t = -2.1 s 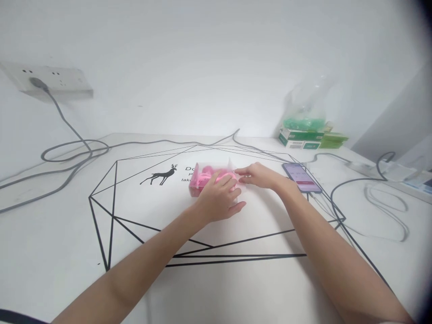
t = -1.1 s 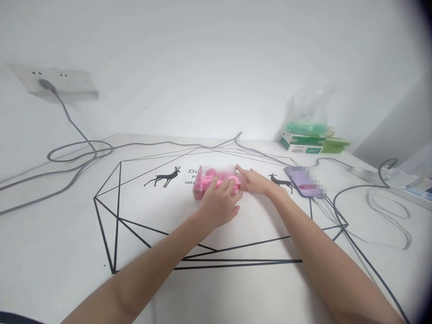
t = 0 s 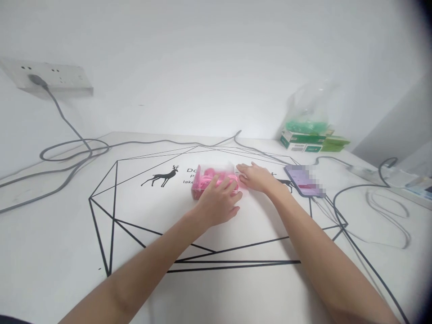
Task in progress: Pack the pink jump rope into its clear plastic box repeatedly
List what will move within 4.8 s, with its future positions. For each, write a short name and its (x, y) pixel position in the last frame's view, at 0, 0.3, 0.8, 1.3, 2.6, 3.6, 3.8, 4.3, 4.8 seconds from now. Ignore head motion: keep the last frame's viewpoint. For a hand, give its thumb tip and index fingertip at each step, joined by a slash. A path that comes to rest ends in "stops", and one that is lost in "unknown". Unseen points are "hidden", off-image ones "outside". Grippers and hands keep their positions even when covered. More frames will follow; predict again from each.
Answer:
left hand: (239, 206)/(238, 195) (239, 204)/(238, 205) (244, 210)/(245, 208) (261, 220)/(251, 199) (261, 221)/(255, 204) stops
right hand: (241, 175)/(235, 171) (239, 181)/(234, 179) (239, 181)/(232, 182) (241, 182)/(233, 181) (230, 188)/(224, 182) (232, 192)/(225, 183) (232, 191)/(226, 182) (236, 188)/(227, 182) (233, 191)/(224, 179)

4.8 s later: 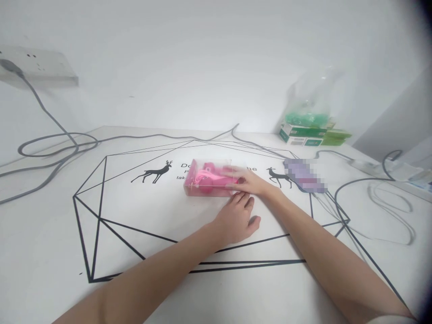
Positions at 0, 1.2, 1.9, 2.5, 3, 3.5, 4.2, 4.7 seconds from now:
pink jump rope: (213, 179) (218, 178) (223, 178) (225, 177) (229, 179) (233, 178) (237, 177) (245, 175)
right hand: (229, 187)/(220, 174) (229, 190)/(219, 172) (238, 187)/(228, 181) (236, 188)/(227, 178) (242, 184)/(235, 182) unknown

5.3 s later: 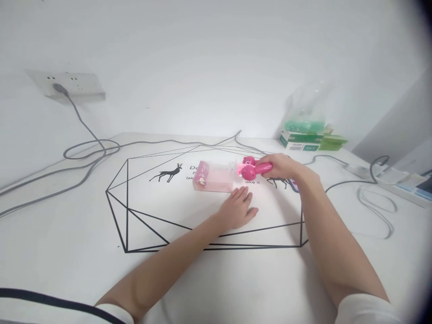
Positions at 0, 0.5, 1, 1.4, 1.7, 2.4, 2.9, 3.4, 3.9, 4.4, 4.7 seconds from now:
pink jump rope: (255, 168) (253, 163) (234, 159) (225, 157) (222, 158) (220, 164) (223, 169) stops
left hand: (256, 210)/(252, 195) (254, 216)/(255, 205) (233, 161)/(216, 151) (223, 159)/(209, 145) (217, 159)/(206, 146) (213, 162)/(200, 135) (216, 166)/(206, 139) (200, 146)/(211, 145) (201, 145)/(213, 146) (197, 145)/(213, 146) (221, 158)/(218, 147)
right hand: (266, 175)/(260, 173) (264, 170)/(252, 162) (244, 168)/(237, 156) (232, 173)/(227, 157) (235, 156)/(227, 154) (228, 170)/(224, 169) (223, 184)/(220, 176) stops

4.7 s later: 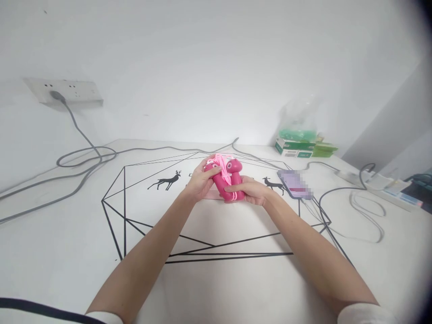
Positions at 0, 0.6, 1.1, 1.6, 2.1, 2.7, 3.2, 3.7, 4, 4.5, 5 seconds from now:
left hand: (221, 167)/(218, 156) (215, 165)/(209, 155) (213, 165)/(210, 154) (212, 165)/(211, 153) (217, 167)/(213, 154) (197, 153)/(209, 151) (219, 165)/(216, 154) (217, 168)/(212, 158) (215, 167)/(210, 157) (214, 165)/(209, 154) (217, 167)/(213, 156)
right hand: (225, 190)/(221, 183) (226, 186)/(221, 182) (233, 192)/(222, 182) (234, 192)/(225, 184) (226, 189)/(221, 186) (223, 193)/(219, 184) (223, 190)/(219, 184) (227, 185)/(222, 188) (228, 188)/(224, 187) (233, 194)/(222, 189) (230, 192)/(224, 191)

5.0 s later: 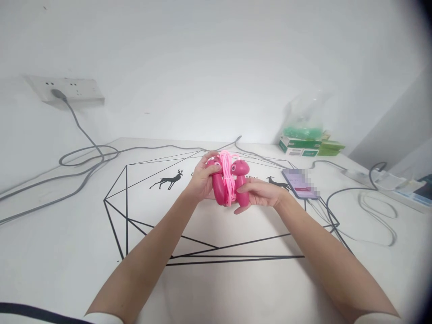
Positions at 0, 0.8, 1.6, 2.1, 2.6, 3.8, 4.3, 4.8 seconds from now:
left hand: (221, 166)/(217, 154) (228, 168)/(220, 159) (228, 181)/(227, 157) (237, 180)/(230, 163) (221, 162)/(210, 154) unknown
right hand: (235, 192)/(228, 191) (230, 193)/(226, 186) (232, 201)/(224, 191) (235, 203)/(225, 179) (243, 163)/(234, 169) (248, 162)/(250, 163) (248, 163)/(246, 168) (246, 165)/(251, 162)

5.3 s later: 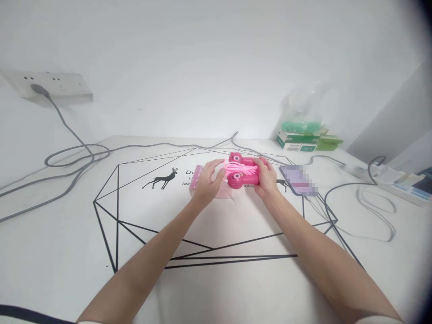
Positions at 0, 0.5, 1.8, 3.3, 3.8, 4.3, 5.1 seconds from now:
pink jump rope: (243, 171) (253, 174) (257, 177) (250, 176) (245, 178) (239, 181) (231, 183)
left hand: (224, 169)/(226, 161) (236, 196)/(238, 197) (232, 184)/(237, 183) (230, 182)/(236, 175) (236, 186)/(233, 176) (233, 188)/(236, 173) (235, 190)/(236, 173)
right hand: (254, 159)/(260, 157) (263, 162)/(269, 160) (266, 168)/(272, 166) (263, 167)/(268, 165) (258, 168)/(262, 165) (250, 169)/(249, 168) (239, 173)/(241, 166)

